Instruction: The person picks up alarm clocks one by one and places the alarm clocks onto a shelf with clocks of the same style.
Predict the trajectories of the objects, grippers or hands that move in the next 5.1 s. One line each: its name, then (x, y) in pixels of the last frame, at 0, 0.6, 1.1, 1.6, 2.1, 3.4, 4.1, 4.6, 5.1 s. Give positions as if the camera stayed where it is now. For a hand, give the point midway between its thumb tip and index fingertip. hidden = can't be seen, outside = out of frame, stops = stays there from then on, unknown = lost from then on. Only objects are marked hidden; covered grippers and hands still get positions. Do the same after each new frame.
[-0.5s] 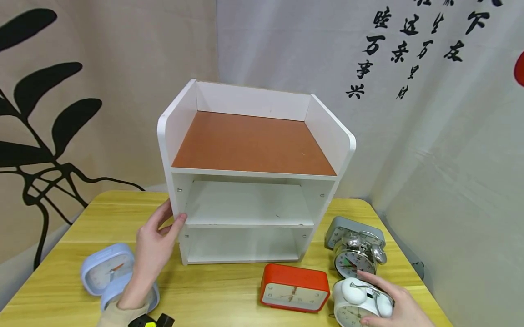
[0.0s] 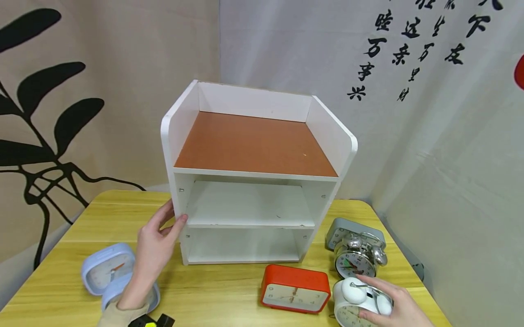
white twin-bell alarm clock: (360, 305) (365, 298) (372, 283) (360, 262) (341, 248) (281, 190) (262, 149) (244, 129) (234, 123)
right hand: (352, 291) (356, 286) (363, 270) (354, 250) (336, 238) (276, 176) (253, 131) (234, 106) (221, 99)

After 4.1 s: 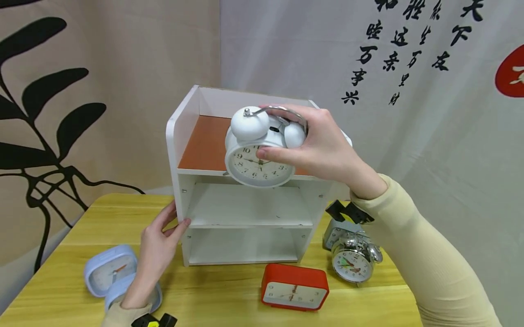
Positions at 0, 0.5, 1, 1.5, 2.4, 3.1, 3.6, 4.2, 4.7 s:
white twin-bell alarm clock: (263, 149) (246, 131) (236, 125) (233, 122) (224, 127) stops
right hand: (254, 133) (236, 110) (223, 103) (219, 102) (210, 107) (211, 108) (211, 106) (222, 80) (244, 86)

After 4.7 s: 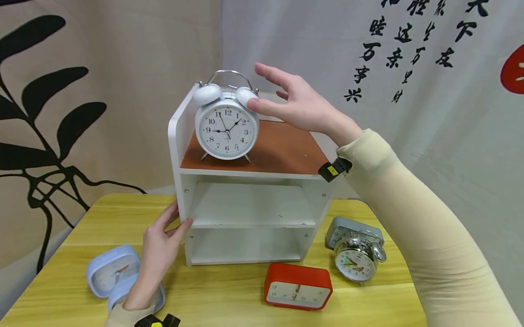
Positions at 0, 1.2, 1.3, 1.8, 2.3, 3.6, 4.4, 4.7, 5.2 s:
silver twin-bell alarm clock: (356, 259) (356, 259) (356, 259) (356, 259) (356, 259) (358, 256) (358, 257) (358, 257) (361, 248)
right hand: (247, 84) (347, 144) (352, 152) (371, 197) (368, 227) (356, 247) (356, 248) (356, 248) (360, 242)

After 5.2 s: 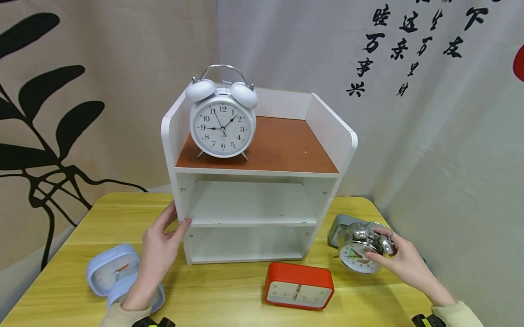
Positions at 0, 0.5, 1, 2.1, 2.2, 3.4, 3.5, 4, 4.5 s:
silver twin-bell alarm clock: (363, 248) (370, 242) (372, 236) (355, 209) (352, 203) (323, 142) (320, 140) (314, 135) (311, 133)
right hand: (363, 241) (373, 235) (377, 232) (362, 208) (360, 202) (332, 135) (329, 132) (319, 124) (315, 118)

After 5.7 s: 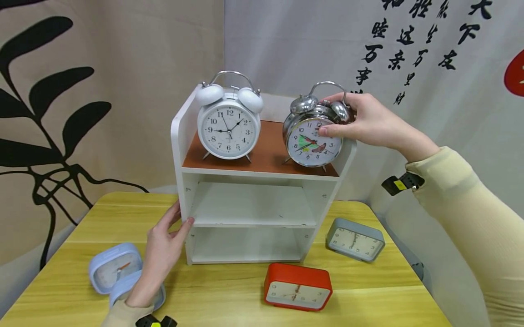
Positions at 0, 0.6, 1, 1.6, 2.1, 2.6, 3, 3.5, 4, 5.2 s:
right hand: (314, 118) (314, 116) (313, 116) (312, 115) (312, 114) (312, 113) (313, 109) (325, 98) (334, 113) (340, 189)

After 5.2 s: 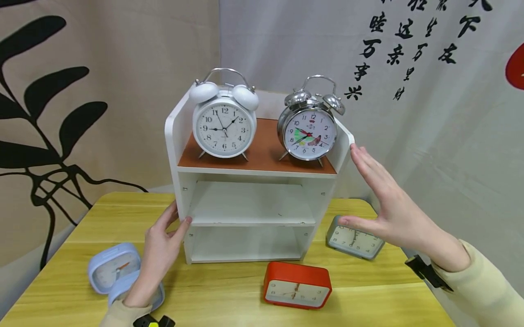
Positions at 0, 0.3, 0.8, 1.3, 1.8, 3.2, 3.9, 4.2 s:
right hand: (337, 187) (336, 202) (325, 234) (310, 259) (304, 270) (297, 273) (296, 277) (296, 278)

